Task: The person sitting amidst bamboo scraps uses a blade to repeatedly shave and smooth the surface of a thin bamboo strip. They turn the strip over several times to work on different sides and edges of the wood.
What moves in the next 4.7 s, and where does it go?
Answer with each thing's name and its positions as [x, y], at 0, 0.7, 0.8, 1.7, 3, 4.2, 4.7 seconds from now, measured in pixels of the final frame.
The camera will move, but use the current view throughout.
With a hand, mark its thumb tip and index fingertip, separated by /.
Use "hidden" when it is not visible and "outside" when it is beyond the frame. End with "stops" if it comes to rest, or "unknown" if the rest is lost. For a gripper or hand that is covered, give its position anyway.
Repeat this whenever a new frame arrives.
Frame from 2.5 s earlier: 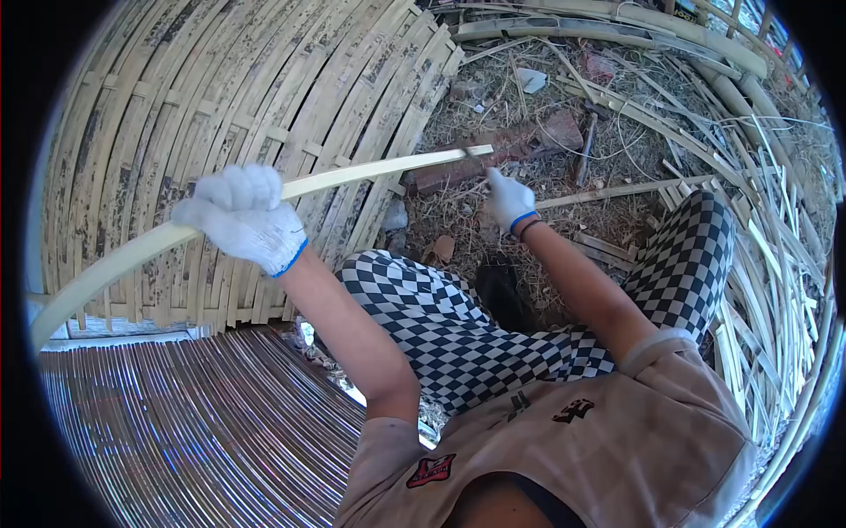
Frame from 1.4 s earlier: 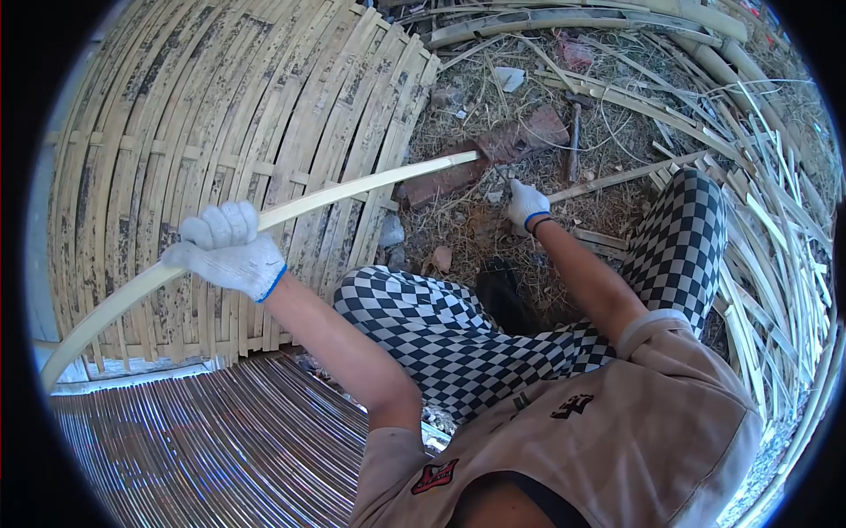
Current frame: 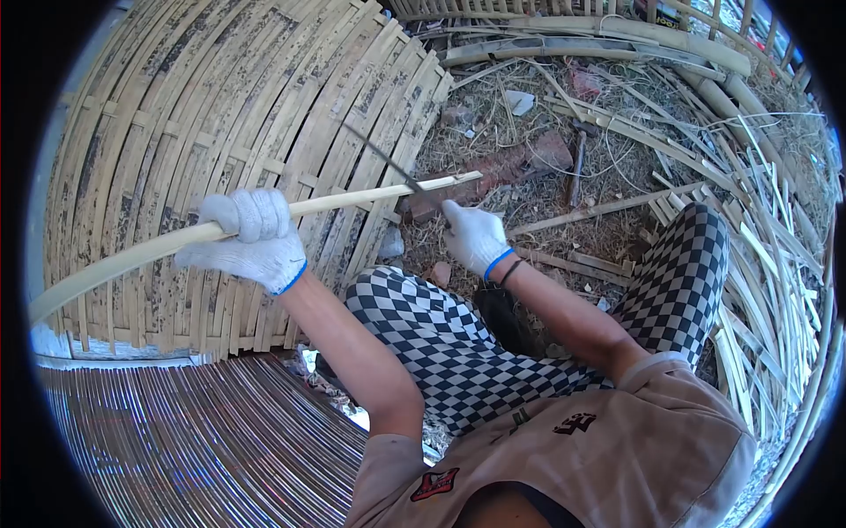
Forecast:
thin bamboo strip: [301, 207] [304, 197] [303, 203] [297, 204] [285, 210] [179, 237] [214, 174]
machete with metal handle: [418, 187] [424, 186] [462, 185] [389, 193] [433, 197] [440, 188] [449, 169]
left hand: [171, 269]/[231, 235] [169, 257]/[233, 228] [170, 263]/[232, 234] [168, 263]/[227, 236] [174, 264]/[231, 230] [178, 245]/[224, 216] [109, 163]/[140, 132]
right hand: [452, 230]/[451, 214] [454, 222]/[456, 209] [476, 223]/[478, 214] [426, 232]/[429, 215] [443, 216]/[444, 223] [435, 214]/[437, 216] [447, 203]/[451, 201]

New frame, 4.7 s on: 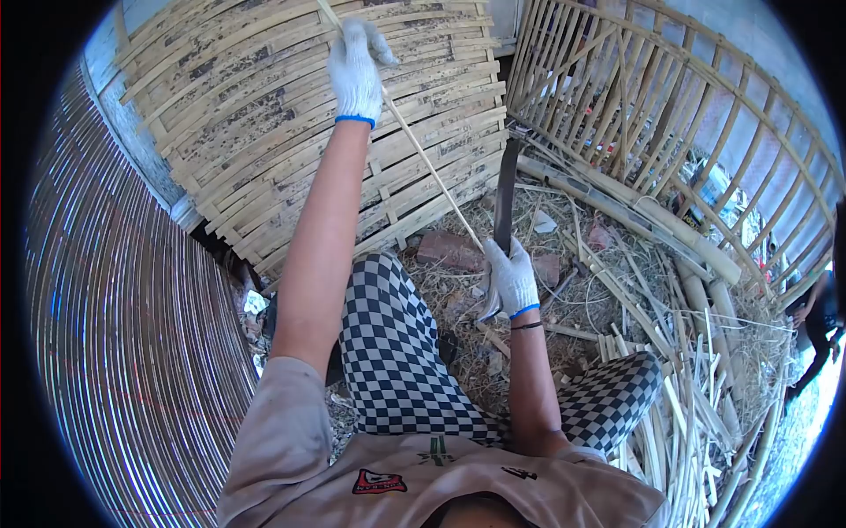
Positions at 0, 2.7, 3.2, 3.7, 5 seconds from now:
thin bamboo strip: [391, 106] hidden hidden [417, 104] [416, 123]
machete with metal handle: [502, 224] hidden hidden [475, 227] [471, 209]

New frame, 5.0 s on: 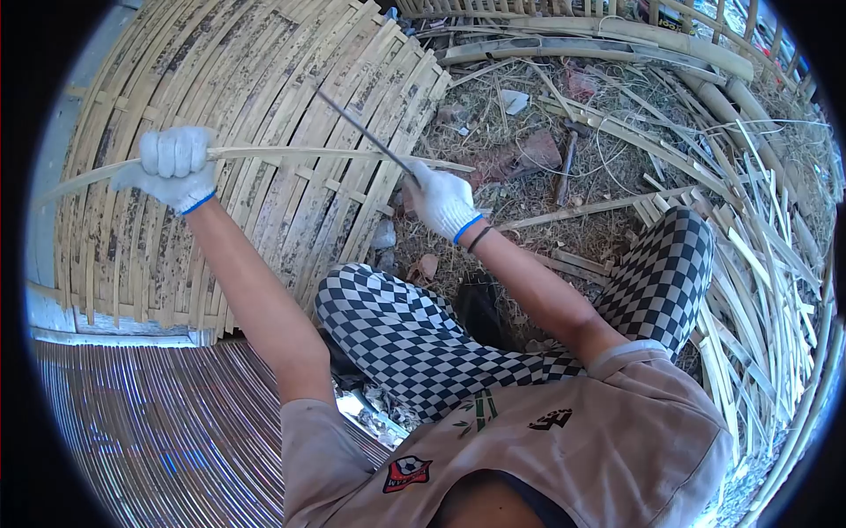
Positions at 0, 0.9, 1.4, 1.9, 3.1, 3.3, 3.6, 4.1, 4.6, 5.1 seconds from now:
thin bamboo strip: [251, 152] [252, 139] [256, 168] [267, 171] [281, 198] [278, 200] [268, 203] stops
machete with metal handle: [394, 158] [482, 188] [400, 176] [419, 172] [446, 188] [440, 186] [444, 187] [432, 189] [449, 186] [445, 185]
left hand: [105, 192]/[152, 173] [128, 164]/[180, 152] [140, 169]/[184, 185] [143, 174]/[183, 199] [162, 214]/[192, 225] [162, 217]/[192, 226] [161, 219]/[194, 228] [160, 213]/[193, 225] [154, 214]/[192, 222] [156, 225]/[192, 227]
right hand: [414, 183]/[418, 175] [483, 206]/[487, 205] [424, 198]/[428, 191] [438, 199]/[445, 194] [451, 192]/[447, 211] [446, 194]/[445, 212] [449, 193]/[447, 210] [441, 196]/[443, 214] [454, 193]/[456, 212] [447, 190]/[448, 210]

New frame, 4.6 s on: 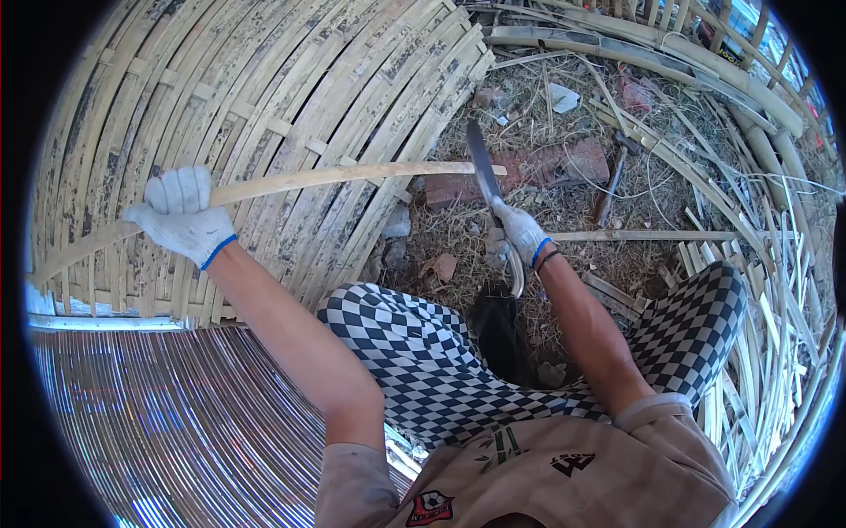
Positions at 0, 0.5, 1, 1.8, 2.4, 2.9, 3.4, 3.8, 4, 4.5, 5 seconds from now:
thin bamboo strip: [262, 186] [263, 188] [264, 187] [258, 192] [251, 192] [226, 173] [284, 148] [286, 194] [294, 210] [355, 176] [364, 170]
machete with metal handle: [489, 189] [485, 187] [480, 188] [489, 186] [472, 193] [516, 184] [518, 186] [493, 166] [482, 154] [449, 164] [417, 168]
left hand: [117, 207]/[164, 218] [121, 219]/[165, 223] [121, 217]/[166, 222] [120, 211]/[164, 229] [122, 203]/[165, 223] [115, 194]/[159, 208] [130, 183]/[169, 169] [107, 297]/[155, 260] [127, 343]/[166, 280] [166, 256]/[224, 253] [173, 248]/[230, 248]
right hand: [494, 198]/[492, 220] [486, 193]/[483, 217] [487, 193]/[487, 218] [489, 195]/[486, 223] [481, 202]/[483, 231] [514, 188]/[506, 212] [522, 193]/[511, 221] [500, 180]/[492, 191] [483, 168]/[478, 179] [451, 175]/[450, 192] [436, 180]/[437, 202]

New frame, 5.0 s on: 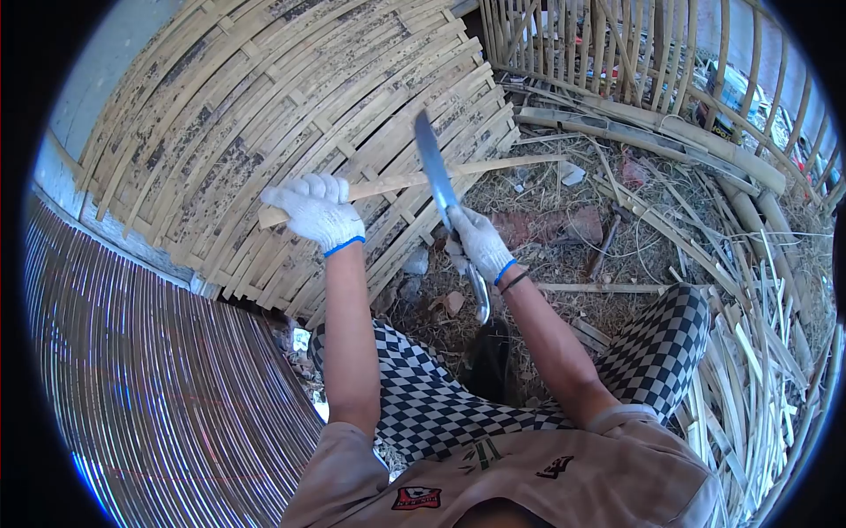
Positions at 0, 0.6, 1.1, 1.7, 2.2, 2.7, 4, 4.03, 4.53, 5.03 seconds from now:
thin bamboo strip: [412, 180] [428, 181] [436, 179] [441, 177] [439, 165] [405, 62] hidden hidden hidden hidden
machete with metal handle: [444, 198] [472, 197] [474, 196] [475, 189] [444, 204] [547, 243] [538, 279] stops
bamboo strip with a twig stub: hidden hidden hidden hidden hidden hidden [779, 304] [779, 304] [815, 221] outside
left hand: [258, 189]/[304, 204] [269, 194]/[315, 209] [269, 189]/[318, 211] [273, 177]/[314, 210] [246, 175]/[289, 197] [216, 30]/[263, 80] [495, 223]/[489, 206] [497, 223]/[490, 206] [496, 212]/[486, 196] [467, 134]/[456, 114]
right hand: [456, 208]/[454, 227] [467, 204]/[465, 223] [478, 204]/[476, 224] [477, 199]/[471, 221] [467, 215]/[463, 236] [540, 249]/[533, 262] [734, 262]/[740, 251] [740, 274]/[748, 263] [768, 81]/[778, 76] unknown

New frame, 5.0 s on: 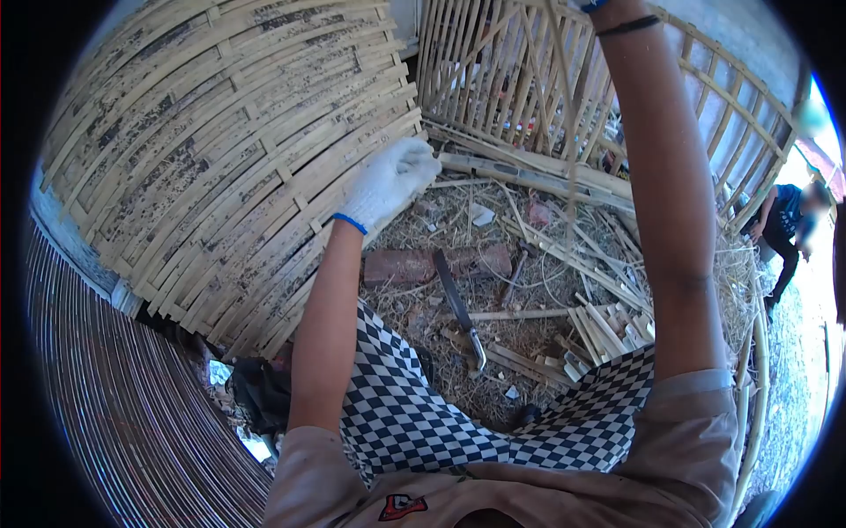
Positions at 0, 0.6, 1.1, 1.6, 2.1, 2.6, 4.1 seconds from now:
bamboo strip with a twig stub: [566, 86] [390, 57] [375, 52] [402, 58] [448, 31] outside [461, 35]
left hand: [438, 170]/[425, 152] [435, 138]/[428, 140] [425, 136]/[422, 131] [454, 142]/[439, 129] unknown
right hand: outside outside outside outside outside [424, 134]/[446, 133] [455, 39]/[478, 28]

